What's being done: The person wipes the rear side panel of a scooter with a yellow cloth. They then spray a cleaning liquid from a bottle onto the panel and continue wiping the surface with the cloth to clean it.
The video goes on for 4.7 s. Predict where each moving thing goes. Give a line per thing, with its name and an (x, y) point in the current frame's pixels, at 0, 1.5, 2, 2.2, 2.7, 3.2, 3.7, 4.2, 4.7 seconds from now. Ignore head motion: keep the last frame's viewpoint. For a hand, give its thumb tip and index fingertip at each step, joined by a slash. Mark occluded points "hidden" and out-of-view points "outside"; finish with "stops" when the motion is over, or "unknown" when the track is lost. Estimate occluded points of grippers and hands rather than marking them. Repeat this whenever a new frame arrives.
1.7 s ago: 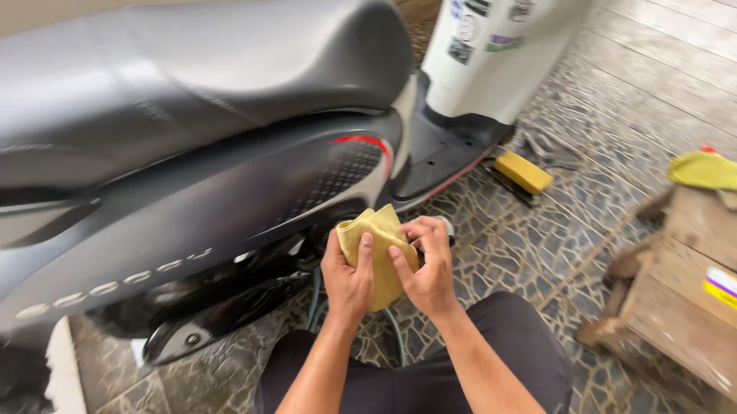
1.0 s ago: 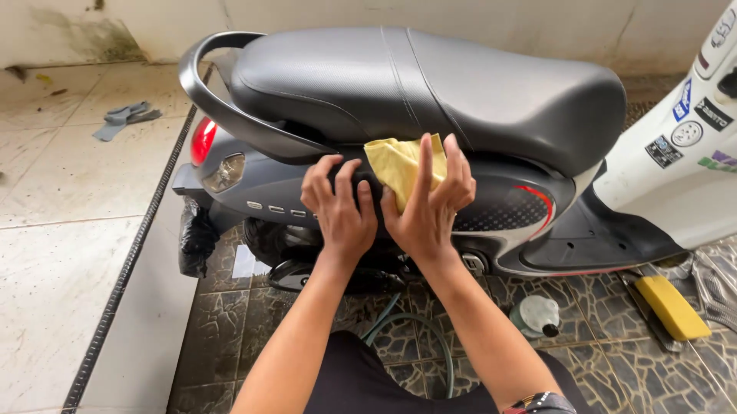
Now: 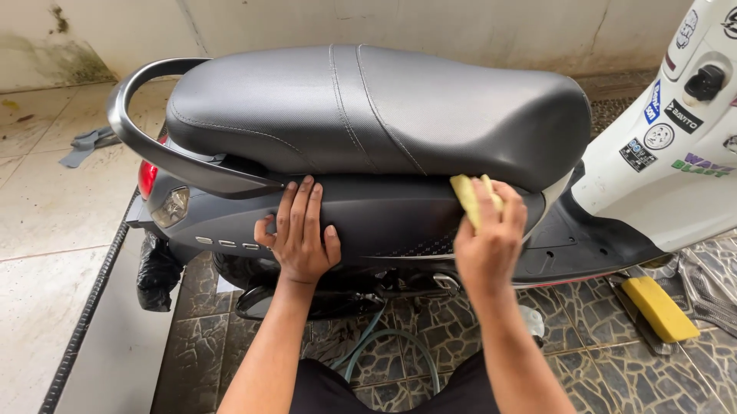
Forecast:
pale yellow cloth: (474, 198) (487, 207) (462, 211) (490, 214) (399, 215) (337, 197) (347, 207) (382, 261) (381, 235)
left hand: (329, 225)/(320, 182) (316, 222)/(311, 182) (315, 226)/(311, 183) (318, 227)/(313, 183) (323, 229)/(314, 184) (313, 222)/(284, 181) (308, 225)/(292, 183) (309, 226)/(306, 184) (320, 228)/(311, 186)
right hand: (473, 205)/(472, 182) (481, 197)/(501, 186) (454, 208)/(479, 195) (481, 212)/(505, 199) (386, 219)/(409, 196) (337, 206)/(332, 195) (348, 217)/(332, 201) (384, 264)/(375, 252) (378, 241)/(365, 227)

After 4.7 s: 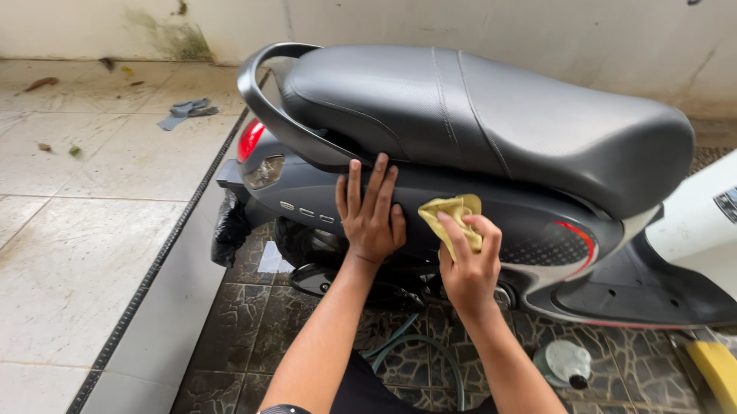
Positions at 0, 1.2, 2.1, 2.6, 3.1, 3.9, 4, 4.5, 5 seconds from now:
pale yellow cloth: (451, 221) (574, 229) outside outside outside outside outside outside outside
left hand: (399, 203)/(398, 164) (518, 234)/(533, 196) outside outside outside outside outside outside outside
right hand: (446, 227)/(438, 210) (560, 233)/(588, 224) outside outside outside outside outside outside outside

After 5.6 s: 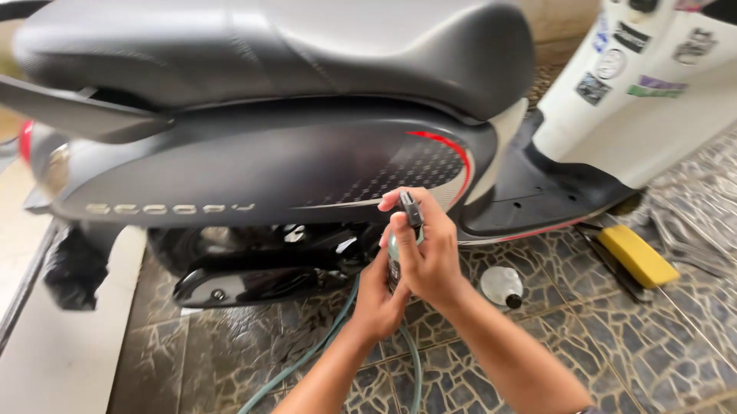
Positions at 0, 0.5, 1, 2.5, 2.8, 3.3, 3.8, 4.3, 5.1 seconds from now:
pale green spray bottle with black trigger: (403, 236) (377, 249) (383, 252) (368, 254) (382, 249) (402, 252) (405, 250) (433, 248) (320, 211)
left hand: (411, 279)/(410, 252) (385, 296)/(380, 261) (387, 293)/(382, 259) (370, 295)/(378, 271) (381, 291)/(389, 275) (395, 289)/(399, 267) (396, 291)/(398, 266) (413, 291)/(405, 260) (342, 279)/(322, 244)
right hand: (392, 215)/(385, 204) (363, 233)/(361, 220) (364, 238)/(367, 226) (351, 242)/(361, 247) (368, 239)/(374, 228) (389, 237)/(393, 229) (393, 236)/(396, 229) (443, 211)/(437, 210) (285, 201)/(297, 185)

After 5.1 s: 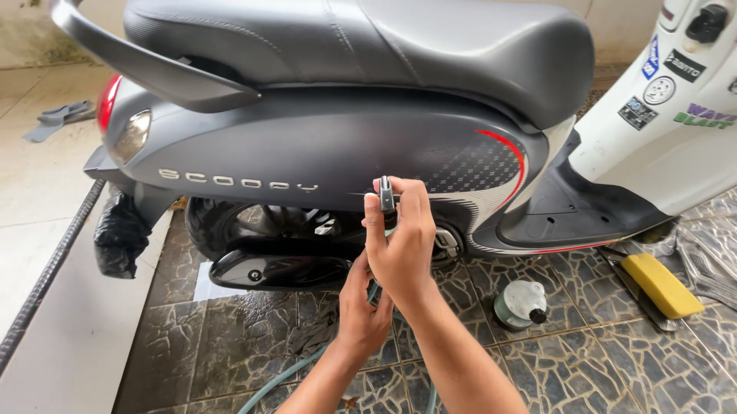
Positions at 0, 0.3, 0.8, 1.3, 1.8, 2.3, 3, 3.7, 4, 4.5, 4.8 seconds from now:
pale green spray bottle with black trigger: (385, 213) (344, 216) (290, 210) (244, 211) (214, 212) (188, 216) (313, 245) (444, 268) (483, 278) (522, 268) (526, 269)
left hand: (394, 283)/(379, 246) (365, 282)/(354, 253) (326, 282)/(315, 255) (285, 277)/(277, 250) (242, 267)/(214, 234) (257, 284)/(238, 256) (331, 307)/(303, 275) (452, 311)/(429, 274) (471, 315)/(464, 275) (491, 312)/(492, 273) (491, 316)/(493, 278)
right hand: (367, 197)/(378, 184) (325, 200)/(340, 202) (265, 202)/(281, 196) (215, 206)/(237, 192) (188, 207)/(211, 207) (154, 220)/(177, 212) (295, 240)/(297, 235) (444, 253)/(442, 257) (498, 249)/(490, 247) (568, 224)/(543, 227) (576, 227)/(548, 229)

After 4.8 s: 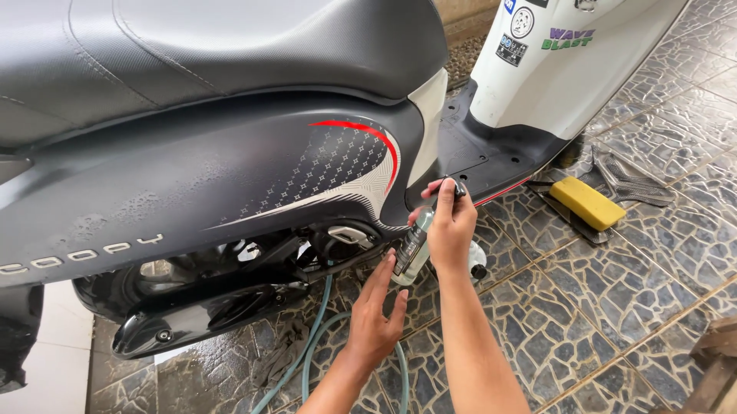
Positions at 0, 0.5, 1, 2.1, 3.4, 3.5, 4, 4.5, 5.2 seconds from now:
pale green spray bottle with black trigger: (419, 239) (349, 238) (263, 293) (517, 246) outside outside outside outside outside
left hand: (404, 294)/(393, 258) (373, 294)/(344, 263) (337, 311)/(293, 275) (497, 261)/(488, 206) outside outside outside outside outside
right hand: (449, 184)/(429, 192) (332, 201)/(337, 205) (245, 291)/(263, 277) (498, 247)/(504, 204) outside outside outside outside outside

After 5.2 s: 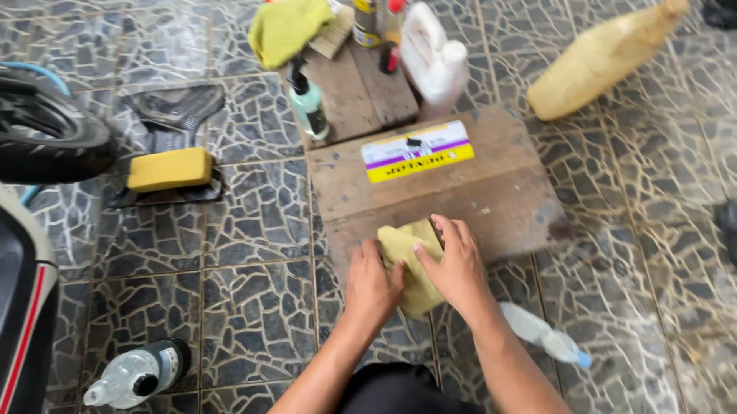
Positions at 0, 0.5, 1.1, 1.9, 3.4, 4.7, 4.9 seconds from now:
pale yellow cloth: (412, 265) (406, 245) (343, 97) (343, 113) (382, 191) hidden hidden
left hand: (401, 266)/(380, 244) (394, 235)/(374, 215) (346, 133)/(332, 100) (357, 184)/(346, 151) outside unknown
right hand: (417, 250)/(433, 218) (413, 233)/(422, 220) (357, 97)/(366, 91) (358, 120)/(368, 95) (338, 301)/(358, 282) unknown

